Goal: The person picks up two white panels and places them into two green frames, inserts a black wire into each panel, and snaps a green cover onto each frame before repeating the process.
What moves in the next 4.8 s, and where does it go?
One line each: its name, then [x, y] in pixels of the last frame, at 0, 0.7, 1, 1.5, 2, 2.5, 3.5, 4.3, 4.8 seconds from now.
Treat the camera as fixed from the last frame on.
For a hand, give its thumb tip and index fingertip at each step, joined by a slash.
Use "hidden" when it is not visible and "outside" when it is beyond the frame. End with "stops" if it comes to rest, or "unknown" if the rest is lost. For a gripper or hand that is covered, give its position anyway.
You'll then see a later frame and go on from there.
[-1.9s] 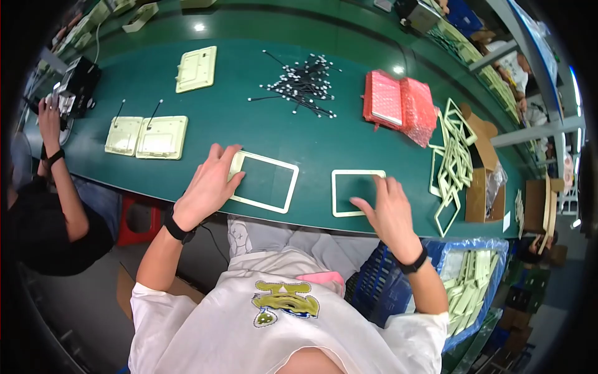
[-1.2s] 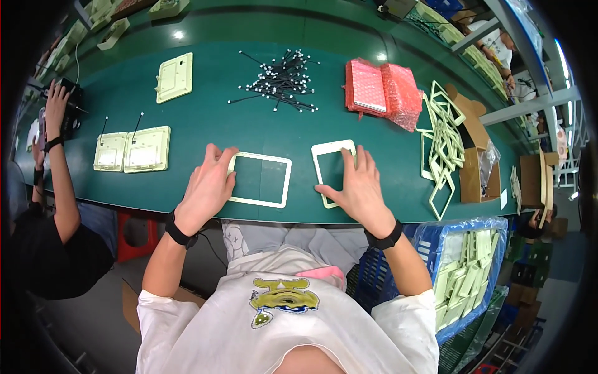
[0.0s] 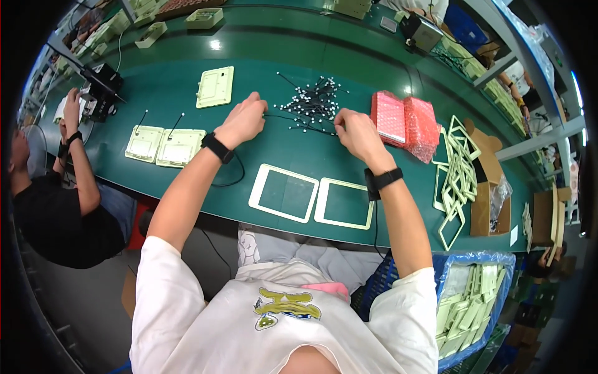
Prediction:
black wire with white connectors: [280, 116] [285, 131] stops
black wire with white connectors: [320, 130] [356, 171] [341, 149] stops
red bubble wrap: [406, 124] [406, 124] [406, 121] [407, 118] [397, 114] [414, 103] [404, 119] stops
white rectangular panel: hidden hidden hidden hidden hidden [377, 106] [376, 116] [276, 103] [314, 221]
white rectangular panel: hidden hidden hidden hidden hidden [379, 105] [386, 107] [362, 174] [342, 203]
left hand: [261, 117]/[262, 110] [260, 141]/[260, 137] [274, 140]/[272, 131] [372, 127]/[364, 129] [389, 127]/[370, 95] [378, 101]/[370, 105] [375, 103]/[364, 100] [270, 83]/[284, 77] [315, 242]/[325, 210]
right hand: [341, 126]/[340, 119] [364, 166]/[365, 154] [382, 132]/[402, 122] [385, 134]/[403, 117] [418, 113]/[419, 109] [435, 75]/[433, 72] [379, 122]/[402, 105] [366, 210]/[371, 171] [354, 231]/[346, 199]

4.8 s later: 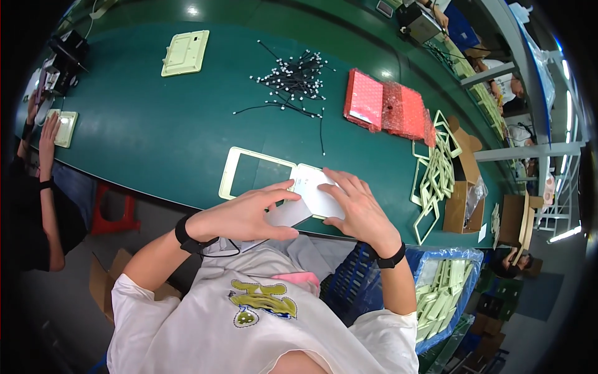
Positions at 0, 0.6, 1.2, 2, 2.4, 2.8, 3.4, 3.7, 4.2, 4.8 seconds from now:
black wire with white connectors: [257, 107] [257, 107] [257, 107] [257, 107] [257, 107] [257, 107] [259, 114] [260, 115] [219, 131] [229, 135]
black wire with white connectors: [321, 134] [321, 134] [321, 134] [321, 134] [321, 134] [321, 134] [337, 147] [366, 141] [350, 174] [330, 171]
white rectangular panel: [288, 211] [275, 203] [255, 208] [257, 179] stops
left hand: [290, 237]/[300, 200] [291, 219]/[276, 161] [257, 185]/[256, 143] [223, 181]/[238, 153] [227, 187]/[240, 150] [220, 163]/[228, 136] [231, 117]/[229, 114] [238, 133]/[237, 133] [234, 156]/[234, 153] [235, 158]/[237, 152]
right hand: [330, 223]/[323, 188] [305, 227]/[314, 173] [290, 226]/[279, 184] [275, 211]/[257, 175] [256, 212]/[247, 174] [301, 157]/[309, 146] [337, 146]/[337, 148] [355, 159]/[351, 161] [327, 183]/[329, 177] [317, 178]/[317, 171]

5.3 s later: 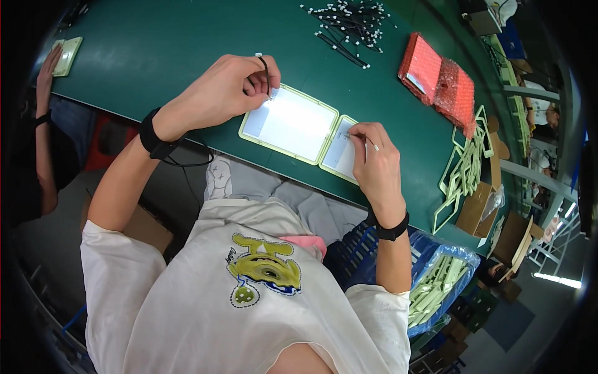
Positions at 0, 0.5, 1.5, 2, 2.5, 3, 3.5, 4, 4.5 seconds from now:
black wire with white connectors: [266, 71] [274, 78] [274, 93] [281, 96] [294, 113] [293, 115] [288, 108] stops
black wire with white connectors: [363, 137] [364, 131] [357, 128] [348, 128] [350, 122] [350, 128] [356, 140] stops
light green plastic cover: hidden hidden hidden hidden hidden hidden outside outside [426, 87]
left hand: [263, 95]/[267, 89] [265, 94]/[273, 87] [263, 91]/[278, 85] [264, 93]/[281, 87] [259, 90]/[281, 84] [262, 93]/[283, 85] outside outside [246, 70]/[258, 42]
right hand: [356, 135]/[356, 131] [356, 134]/[357, 130] [355, 136]/[354, 125] [357, 137]/[351, 126] [355, 133]/[353, 126] [356, 135]/[353, 125] [378, 151]/[387, 125] [388, 142]/[402, 120] [421, 94]/[423, 45]

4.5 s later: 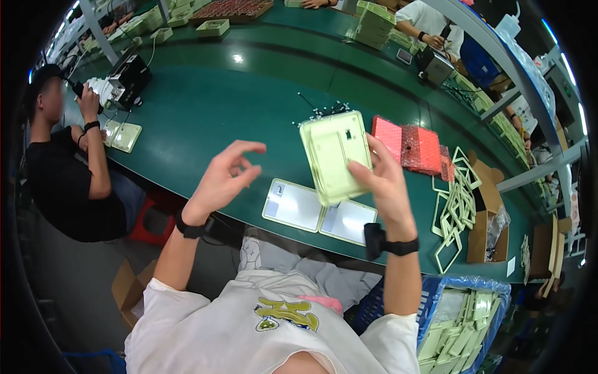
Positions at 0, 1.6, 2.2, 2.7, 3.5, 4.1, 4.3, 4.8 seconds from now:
light green plastic frame: [293, 206] [293, 206] [288, 201] [189, 128] stops
black wire with white connectors: [336, 208] [336, 208] [336, 208] [336, 208] [346, 203] [349, 201] [350, 199] [356, 201]
light green plastic cover: [336, 157] [293, 205] [286, 199] [190, 129] stops
light green plastic cover: hidden hidden hidden [490, 303] [486, 336] [361, 224] [360, 214] [355, 219]
left hand: [262, 171]/[266, 154] [266, 218]/[284, 183] [265, 214]/[293, 172] [174, 141]/[192, 107] [321, 228]/[337, 199] [332, 208]/[336, 206] [332, 206]/[340, 205] [317, 222]/[329, 192]
right hand: [351, 161]/[354, 130] [312, 233]/[305, 198] [290, 227]/[293, 192] [470, 306]/[477, 302] [488, 347]/[493, 341] [364, 205]/[358, 200] [365, 194]/[360, 193] [353, 203]/[351, 201]

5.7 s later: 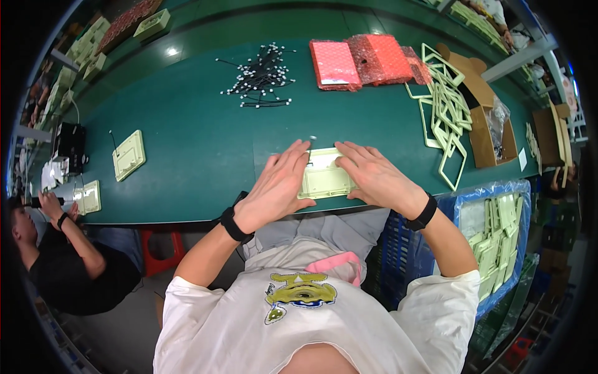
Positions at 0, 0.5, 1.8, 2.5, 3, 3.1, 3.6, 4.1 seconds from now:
light green plastic frame: [323, 175] [272, 163] [146, 183] stops
black wire with white connectors: [311, 150] [236, 142] hidden hidden hidden hidden hidden hidden
light green plastic cover: [323, 173] [263, 165] [146, 182] stops
stack of light green covers: hidden hidden [467, 269] [467, 269] [457, 266] [459, 265] [475, 246] [489, 251]
left hand: [309, 199]/[310, 153] [228, 169]/[206, 134] [335, 225]/[346, 220] [472, 251]/[468, 245] [453, 261]/[451, 248] [452, 257]/[450, 243] [474, 225]/[471, 219] [487, 233]/[485, 231]
right hand: [356, 195]/[343, 164] [308, 181]/[292, 148] [461, 282]/[476, 266] [473, 267]/[485, 253] [471, 263]/[484, 248] [472, 263]/[484, 249] [476, 257]/[484, 244] [488, 255]/[490, 250]

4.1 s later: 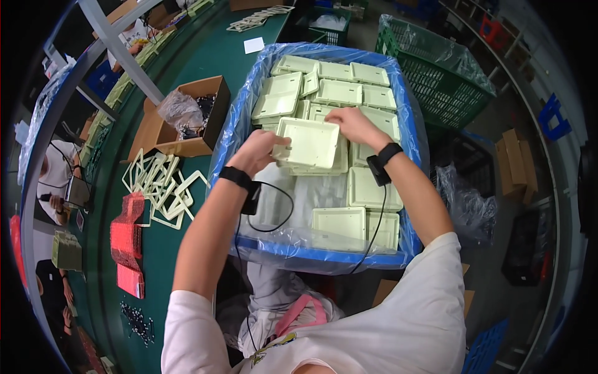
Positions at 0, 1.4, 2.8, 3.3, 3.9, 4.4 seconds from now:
stack of light green covers: [306, 144] [324, 149] [137, 368] outside [137, 372] [133, 367]
light green plastic cover: [338, 228] [338, 228] [338, 228] [338, 228] [343, 219] [343, 213]
left hand: [287, 142]/[290, 139] [316, 143]/[312, 133] outside/[141, 371] outside outside [126, 343]/[116, 341]
right hand: [325, 132]/[324, 122] [333, 145]/[337, 117] [267, 225]/[254, 186] [335, 181]/[327, 158] [332, 215]/[314, 196] [347, 199]/[330, 203]

